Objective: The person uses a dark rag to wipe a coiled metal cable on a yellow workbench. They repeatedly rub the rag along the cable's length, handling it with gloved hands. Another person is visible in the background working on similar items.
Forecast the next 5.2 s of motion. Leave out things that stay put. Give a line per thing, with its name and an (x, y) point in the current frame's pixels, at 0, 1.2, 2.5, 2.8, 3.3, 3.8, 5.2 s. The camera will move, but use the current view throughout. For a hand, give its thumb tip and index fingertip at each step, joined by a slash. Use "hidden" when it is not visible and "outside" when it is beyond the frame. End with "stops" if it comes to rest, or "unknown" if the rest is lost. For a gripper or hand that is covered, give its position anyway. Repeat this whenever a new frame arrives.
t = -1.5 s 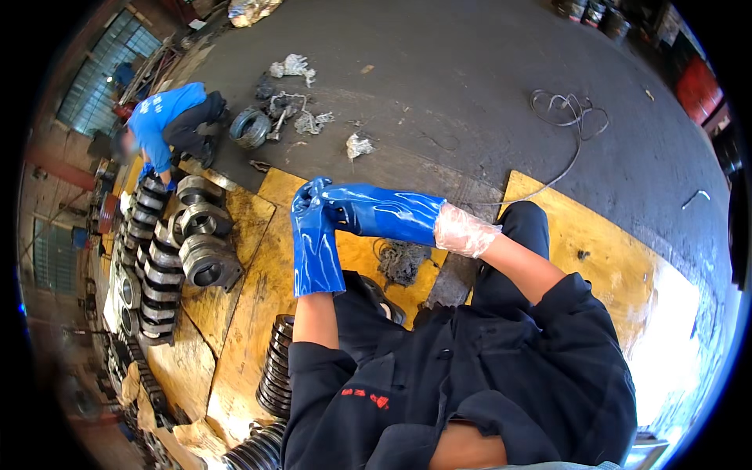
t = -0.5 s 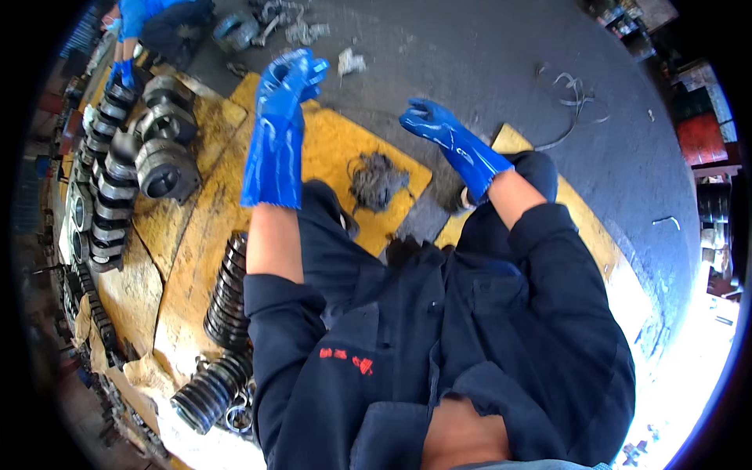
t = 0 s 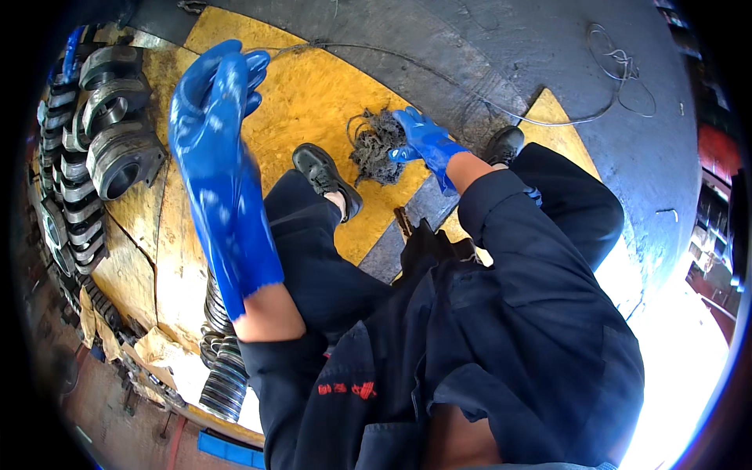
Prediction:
dark greasy rag: (376, 146) (465, 81) hidden hidden (547, 53) (555, 74) (528, 76)
long steel cable with looped ends: (570, 122) (570, 122) (570, 122) (570, 122) (480, 82) (442, 71) (329, 56)
left hand: (231, 63)/(234, 52) (300, 22)/(299, 17) (551, 74)/(538, 64) (536, 71)/(523, 59) (350, 40)/(339, 26) (365, 82)/(355, 63) (278, 78)/(270, 76)
right hand: (392, 157)/(392, 114) (494, 71)/(475, 63) (492, 90)/(487, 65) (507, 106)/(496, 85) (562, 71)/(546, 59) (564, 109)/(552, 99) (539, 94)/(532, 81)

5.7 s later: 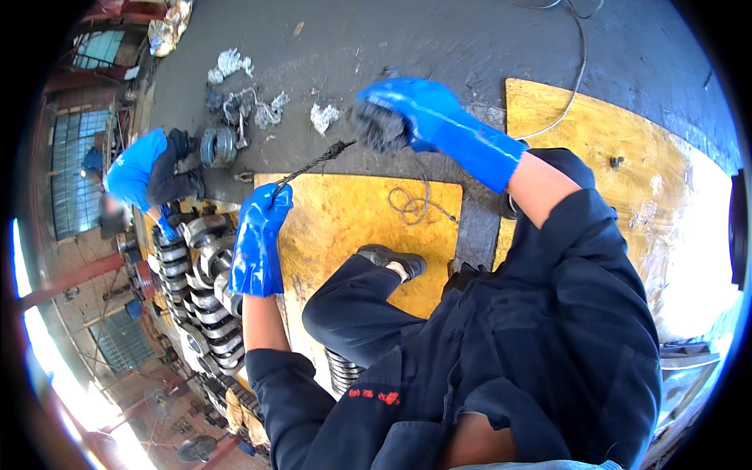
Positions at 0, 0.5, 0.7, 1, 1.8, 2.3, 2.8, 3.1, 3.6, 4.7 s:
dark greasy rag: (378, 125) (389, 124) (388, 104) (391, 94) (528, 68) (557, 59) (509, 71) (405, 161) (362, 204) (392, 159)
long steel cable with looped ends: (337, 149) (574, 135) (596, 127) (581, 97) (519, 95) (524, 41) (411, 39) (481, 41) (495, 93) (512, 57)
left hand: (289, 192)/(285, 194) (286, 132)/(291, 151) (276, 138)/(278, 172) (181, 235)/(197, 264) (140, 373)/(157, 387) (129, 289)/(141, 287) (229, 180)/(240, 185) (296, 176)/(318, 188) (384, 215)/(382, 226) (354, 238)/(360, 266)
right hand: (391, 130)/(370, 98) (406, 140)/(396, 118) (411, 118)/(404, 99) (408, 97)/(403, 84) (548, 75)/(542, 56) (561, 68)/(564, 58) (516, 50)/(510, 47) (408, 134)/(393, 136) (372, 186)/(363, 171) (379, 169)/(364, 159)

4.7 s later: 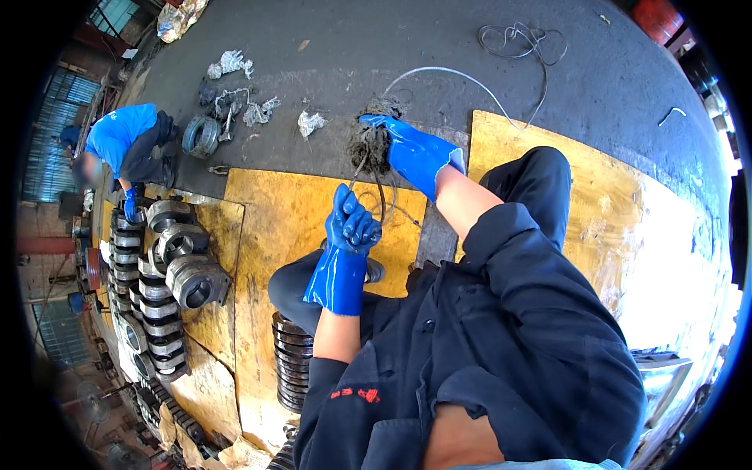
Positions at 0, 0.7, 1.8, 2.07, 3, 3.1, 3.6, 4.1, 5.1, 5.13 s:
dark greasy rag: (370, 141) (373, 195) (367, 170) (401, 174) (446, 156) (455, 140) (446, 150) (445, 137) (467, 104) (461, 110)
long steel cable with looped ends: (464, 75) (452, 80) (445, 64) (457, 70) (466, 101) (466, 94) (446, 98) (475, 107) (316, 188) (313, 189)
left hand: (331, 202)/(335, 221) (326, 194)/(333, 211) (342, 181)/(354, 170) (341, 181)/(329, 156) (416, 175)/(422, 174) (404, 166)/(408, 167) (400, 153)/(396, 154) (419, 156)/(414, 151) (258, 158)/(276, 148) (247, 162)/(265, 148)
right hand: (360, 146)/(348, 140) (360, 201)/(353, 193) (354, 160)/(354, 145) (392, 173)/(388, 158) (462, 166)/(448, 151) (457, 159)/(448, 146) (463, 136)/(451, 133) (433, 140)/(420, 140) (460, 99)/(458, 86) (455, 105)/(454, 91)

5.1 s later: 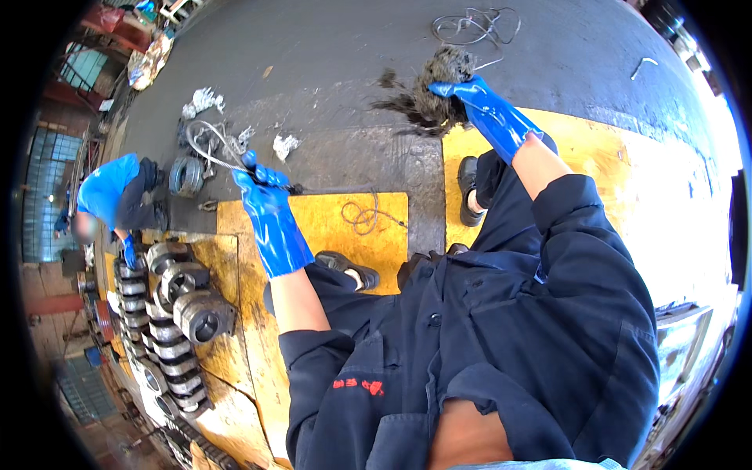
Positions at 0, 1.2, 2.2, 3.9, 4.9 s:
dark greasy rag: (438, 92) (360, 188) (351, 217) (389, 21) (286, 188)
long steel cable with looped ends: (300, 189) (318, 194) (284, 209) (242, 108) (389, 132)
left hand: (233, 171)/(249, 156) (99, 222)/(110, 210) (61, 267)/(76, 303) (140, 285)/(139, 283) (258, 174)/(271, 169)
right hand: (431, 87)/(429, 74) (372, 190)/(365, 183) (366, 226)/(337, 220) (395, 25)/(394, 16) (308, 187)/(304, 181)

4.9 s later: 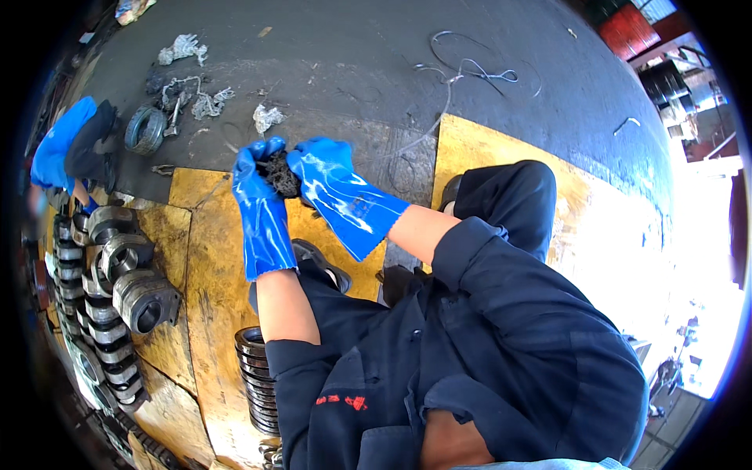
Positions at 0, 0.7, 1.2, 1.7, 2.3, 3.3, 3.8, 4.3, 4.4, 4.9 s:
dark greasy rag: (280, 174) (384, 164) (398, 125) (279, 182) (350, 183) (312, 149) (272, 189) (349, 155) (341, 146) (315, 96)
long steel cable with looped ends: (417, 139) (320, 185) (309, 184) (404, 139) (288, 190) (278, 162) (300, 128) (304, 177) (299, 174) (295, 105)
left hand: (246, 148)/(263, 145) (174, 217)/(174, 238) (185, 178)/(193, 186) (200, 163)/(207, 175) (166, 203)/(175, 228) (198, 175)/(211, 157) (195, 180)/(201, 177) (186, 192)/(189, 207) (182, 195)/(185, 205) (220, 154)/(197, 145)
right hand: (308, 178)/(303, 169) (392, 160)/(392, 156) (403, 112)/(396, 101) (282, 203)/(275, 175) (358, 185)/(358, 176) (328, 141)/(326, 135) (287, 182)/(285, 178) (354, 143)/(349, 145) (354, 133)/(350, 134) (335, 85)/(328, 83)

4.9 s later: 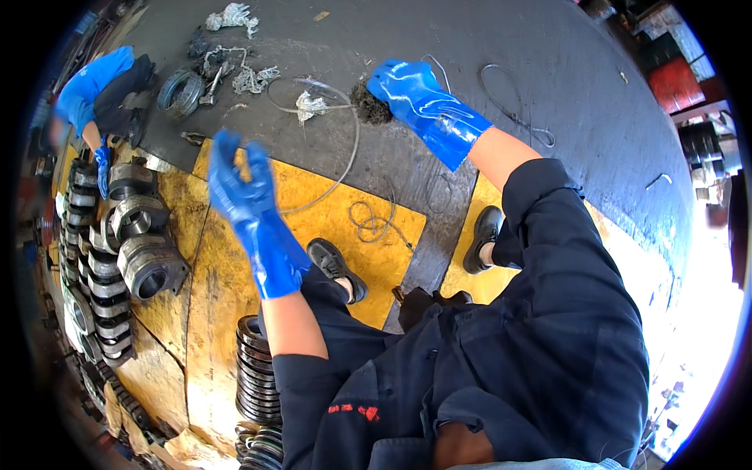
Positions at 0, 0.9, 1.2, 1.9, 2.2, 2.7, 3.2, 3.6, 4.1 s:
dark greasy rag: (370, 102) (398, 84) (482, 80) (361, 147) (376, 119) (384, 103) (366, 157) (387, 113) (457, 125)
long steel cable with looped ends: (347, 107) (349, 134) (344, 117) (397, 187) (383, 183) (354, 141) (379, 215) (367, 154) (351, 118)
left hand: (258, 147)/(235, 133) (337, 154)/(325, 136) (315, 150)/(310, 144) (341, 156)/(339, 146) (338, 169)/(336, 160) (331, 160)/(327, 151) (341, 167)/(336, 157) (361, 172)/(360, 168) (320, 156)/(318, 152)
right hand: (393, 95)/(386, 91) (429, 60)/(423, 49) (493, 72)/(485, 64) (372, 147)/(359, 132) (382, 125)/(377, 108) (391, 113)/(382, 87) (378, 161)/(366, 142) (395, 109)/(396, 92) (461, 125)/(449, 112)

